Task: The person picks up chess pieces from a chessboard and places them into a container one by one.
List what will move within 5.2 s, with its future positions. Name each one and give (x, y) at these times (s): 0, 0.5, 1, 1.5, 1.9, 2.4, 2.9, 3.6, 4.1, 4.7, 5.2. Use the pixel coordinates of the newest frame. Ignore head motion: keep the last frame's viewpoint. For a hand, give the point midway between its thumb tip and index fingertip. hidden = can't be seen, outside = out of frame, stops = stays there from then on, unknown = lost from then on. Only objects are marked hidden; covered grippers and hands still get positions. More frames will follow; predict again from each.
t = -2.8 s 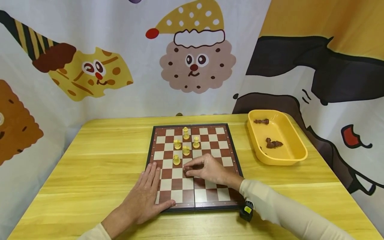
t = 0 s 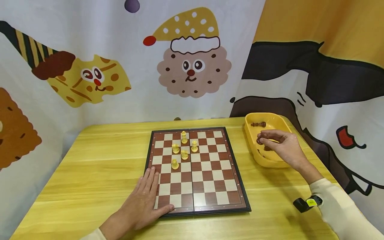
dark brown chess piece: (260, 140) (267, 155) stops
cream chess queen: (194, 146) (194, 146) (194, 146) (194, 146) (194, 146) (194, 146) (194, 146) (194, 147) (202, 140) (232, 137) (255, 135)
right hand: (262, 138) (267, 134) (256, 133) (232, 134) (216, 137) (198, 141) (194, 145) (193, 146) (201, 139) (231, 135) (255, 134)

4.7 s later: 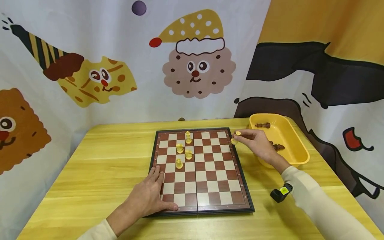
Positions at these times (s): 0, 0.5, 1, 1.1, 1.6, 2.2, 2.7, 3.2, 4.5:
cream chess queen: (236, 137) (259, 136) (269, 138) (267, 143) (260, 141) stops
right hand: (235, 135) (259, 134) (271, 134) (271, 133) (265, 131) (243, 127) (224, 130) (203, 131) (186, 136)

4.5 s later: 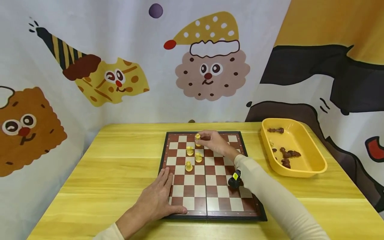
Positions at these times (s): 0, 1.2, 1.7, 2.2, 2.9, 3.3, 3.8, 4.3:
cream chess king: (197, 140) (209, 138) (224, 139) (243, 133) (281, 130) (278, 136) (274, 144) (274, 144)
right hand: (197, 139) (208, 136) (223, 138) (242, 132) (283, 128) (285, 127) (268, 125) (243, 131)

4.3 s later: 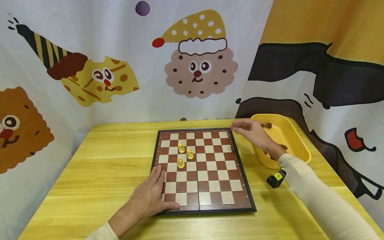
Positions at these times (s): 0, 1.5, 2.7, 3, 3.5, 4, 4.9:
cream chess pawn: (190, 155) (190, 153) (206, 144) (216, 146) (235, 138) (264, 133) hidden
right hand: (233, 127) (186, 154) (205, 143) (214, 143) (234, 136) (263, 130) (251, 130)

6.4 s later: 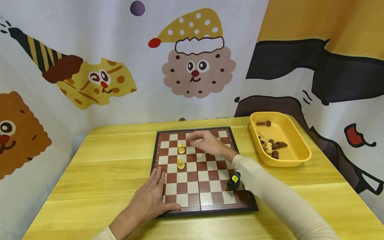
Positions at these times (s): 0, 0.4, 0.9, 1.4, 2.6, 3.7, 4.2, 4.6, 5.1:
cream chess pawn: (181, 149) (180, 148) (182, 145) (203, 141) (265, 128) hidden hidden hidden hidden
right hand: (189, 141) (180, 147) (182, 142) (202, 139) (268, 125) (259, 127) (230, 138) (196, 153) (181, 163)

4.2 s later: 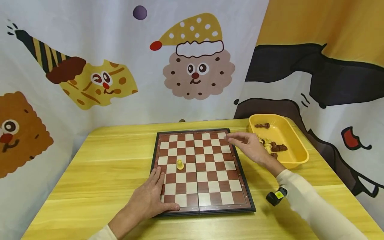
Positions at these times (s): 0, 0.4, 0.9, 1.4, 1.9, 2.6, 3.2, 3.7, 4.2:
cream chess pawn: (180, 165) (180, 165) (180, 165) (180, 163) (183, 162) (214, 144) (251, 135) hidden hidden
right hand: (229, 139) (195, 154) (181, 164) (176, 165) (180, 163) (212, 144) (249, 134) (272, 129) unknown

